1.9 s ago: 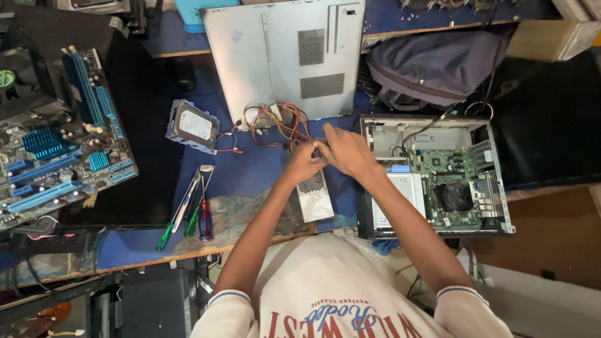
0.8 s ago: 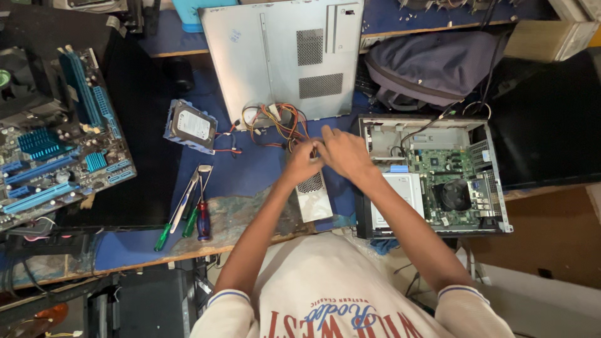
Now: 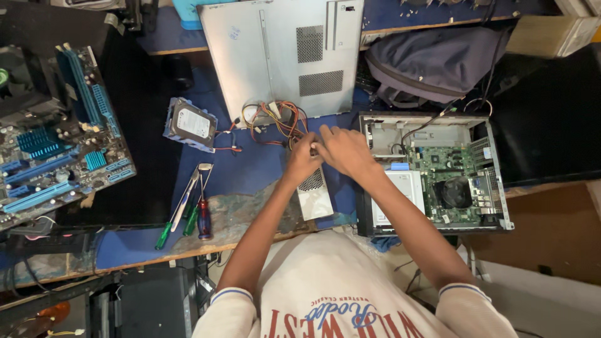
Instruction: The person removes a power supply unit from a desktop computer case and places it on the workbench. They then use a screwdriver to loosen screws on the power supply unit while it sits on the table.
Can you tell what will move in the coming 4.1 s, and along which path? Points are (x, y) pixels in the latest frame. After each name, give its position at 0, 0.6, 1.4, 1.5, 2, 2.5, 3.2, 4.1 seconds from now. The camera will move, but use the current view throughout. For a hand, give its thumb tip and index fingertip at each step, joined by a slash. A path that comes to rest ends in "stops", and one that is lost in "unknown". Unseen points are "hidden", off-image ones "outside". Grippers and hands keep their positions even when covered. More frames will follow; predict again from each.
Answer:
right hand: (316, 146)/(328, 137) (322, 147)/(324, 133) (322, 145)/(326, 136) (319, 145)/(327, 135) (325, 148)/(327, 139) (323, 152)/(323, 139) (325, 155)/(324, 140) (326, 160)/(325, 145)

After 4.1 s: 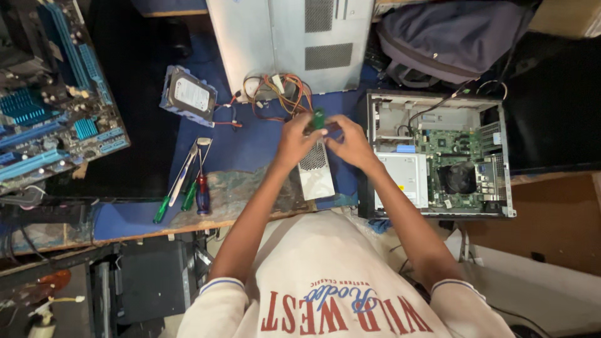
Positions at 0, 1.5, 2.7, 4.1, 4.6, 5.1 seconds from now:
green-handled screwdriver: (318, 121) (344, 129) hidden hidden hidden hidden
left hand: (326, 131)/(317, 120) (320, 155)/(317, 142) (317, 144)/(321, 134) stops
right hand: (329, 138)/(329, 123) (337, 131)/(352, 124) (321, 120)/(335, 117) (320, 117)/(334, 114) (322, 128)/(327, 114) (323, 120)/(333, 113)

